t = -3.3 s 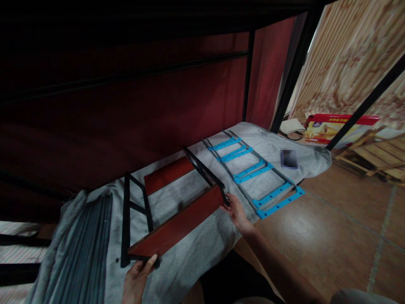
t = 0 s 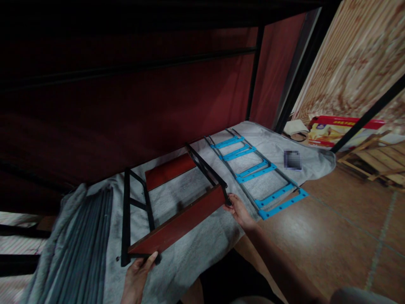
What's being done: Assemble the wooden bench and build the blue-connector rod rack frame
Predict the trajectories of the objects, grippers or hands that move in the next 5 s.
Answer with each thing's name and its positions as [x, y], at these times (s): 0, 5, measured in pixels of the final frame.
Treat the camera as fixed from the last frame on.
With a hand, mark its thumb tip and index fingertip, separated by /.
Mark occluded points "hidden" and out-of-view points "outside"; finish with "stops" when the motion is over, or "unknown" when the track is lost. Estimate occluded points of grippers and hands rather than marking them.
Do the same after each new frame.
left hand: [158, 253]/[155, 255] [151, 262]/[148, 265]

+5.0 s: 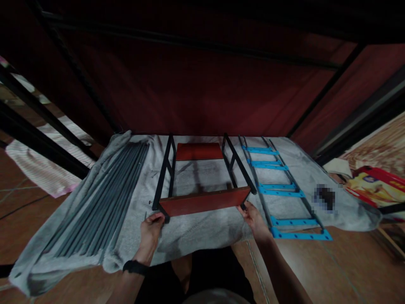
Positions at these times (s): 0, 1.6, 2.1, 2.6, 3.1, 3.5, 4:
left hand: [165, 216]/[162, 217] [155, 219]/[155, 216] [151, 205]/[154, 212] [152, 205]/[153, 213] [150, 204]/[152, 215] [151, 207]/[151, 215] [151, 209]/[151, 218]

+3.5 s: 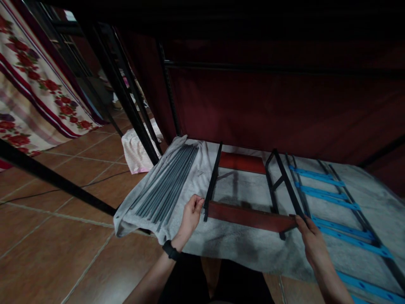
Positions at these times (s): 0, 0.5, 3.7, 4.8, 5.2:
left hand: [205, 198]/[202, 205] [204, 201]/[201, 208] [185, 208]/[183, 213] [300, 228]/[300, 225] [294, 219]/[294, 214]

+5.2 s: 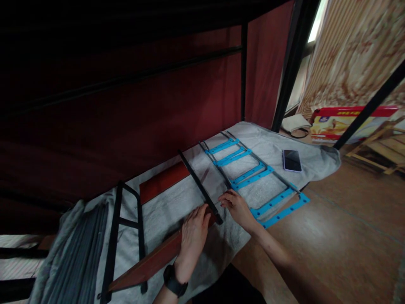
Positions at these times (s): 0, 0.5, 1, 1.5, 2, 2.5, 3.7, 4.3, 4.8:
left hand: [207, 215]/[209, 206] [208, 213]/[208, 199] [207, 212]/[209, 208] [208, 212]/[211, 206] [207, 212]/[209, 207] [208, 212]/[209, 201] [208, 214]/[214, 198] [208, 214]/[213, 197] [208, 214]/[207, 195]
right hand: [222, 201]/[216, 204] [221, 200]/[215, 201] [220, 198]/[215, 203] [216, 202]/[215, 202] stops

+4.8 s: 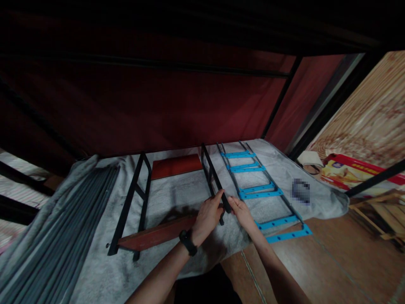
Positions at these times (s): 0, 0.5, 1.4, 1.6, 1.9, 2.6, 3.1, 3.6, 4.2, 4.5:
left hand: [221, 208]/[224, 192] [218, 210]/[220, 209] stops

